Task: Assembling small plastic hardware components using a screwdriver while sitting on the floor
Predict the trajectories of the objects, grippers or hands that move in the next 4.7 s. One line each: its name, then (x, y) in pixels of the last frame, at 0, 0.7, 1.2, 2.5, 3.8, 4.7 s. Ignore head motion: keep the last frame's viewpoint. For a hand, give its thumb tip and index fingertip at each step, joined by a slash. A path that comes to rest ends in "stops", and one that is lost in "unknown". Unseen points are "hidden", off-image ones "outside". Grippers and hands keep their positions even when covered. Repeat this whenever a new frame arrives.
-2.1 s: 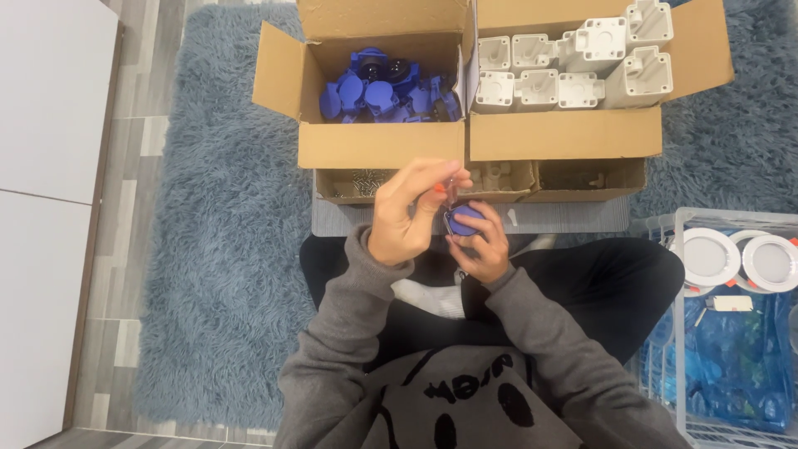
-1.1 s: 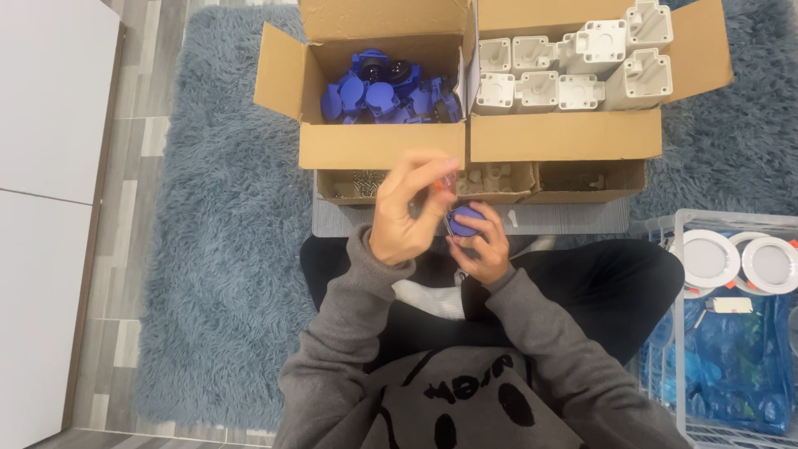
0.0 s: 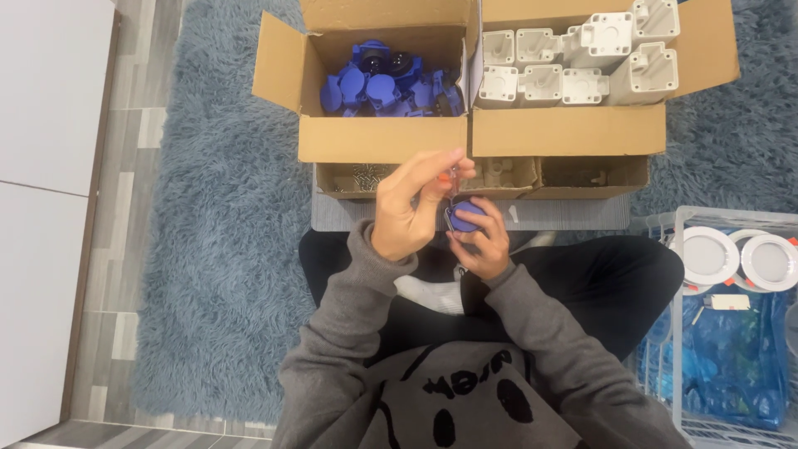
blue and white plastic socket assembly: (465, 217) (465, 218) (466, 215) (466, 241) (451, 280) (458, 291)
orange-handled screwdriver: (449, 181) (446, 179) (448, 182) (445, 283) (439, 251) (439, 251)
left hand: (453, 181)/(466, 150) (463, 188)/(457, 149) (462, 194)/(452, 147) (452, 299)/(455, 291) (447, 291)/(439, 253) (467, 321)/(464, 271)
right hand: (448, 229)/(455, 232) (448, 229)/(455, 233) (450, 228)/(456, 231) (455, 257)/(474, 223) (450, 305)/(461, 260) (463, 298)/(467, 265)

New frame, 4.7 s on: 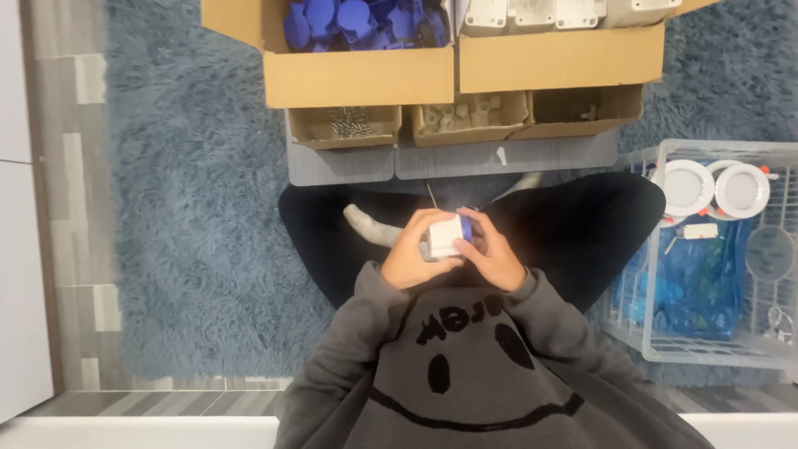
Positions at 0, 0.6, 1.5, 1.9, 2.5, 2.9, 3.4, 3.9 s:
left hand: (462, 265)/(454, 215) (444, 237)/(444, 209) (441, 231)/(447, 209) (458, 257)/(452, 203) (457, 252)/(449, 212) (461, 258)/(452, 204) (447, 238)/(451, 212) (459, 258)/(450, 203)
right hand: (454, 242)/(456, 209) (444, 255)/(451, 205) (452, 251)/(448, 219) (464, 228)/(457, 204) (454, 259)/(450, 204) (461, 235)/(454, 203) (454, 257)/(450, 220) (465, 232)/(462, 200)

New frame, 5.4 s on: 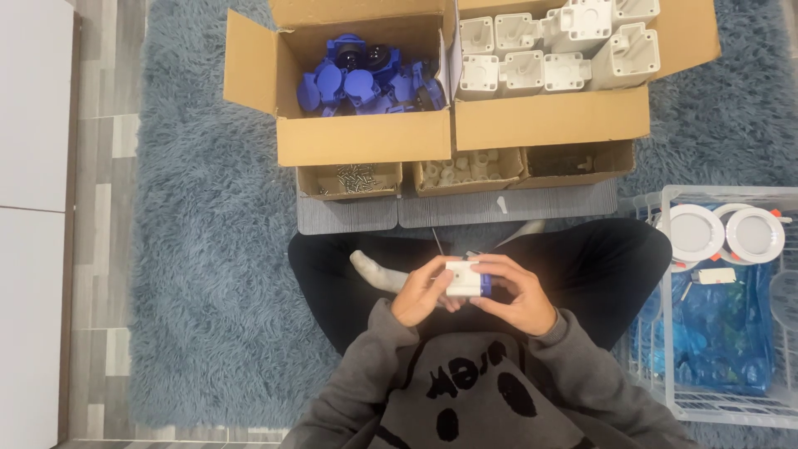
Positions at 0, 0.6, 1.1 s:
blue and white plastic socket assembly: (466, 279) (473, 283) (488, 294)
left hand: (448, 270)/(462, 263) (471, 311)/(470, 265) (480, 314)/(479, 279)
right hand: (470, 301)/(470, 266) (481, 281)/(476, 253) (491, 327)/(487, 268)

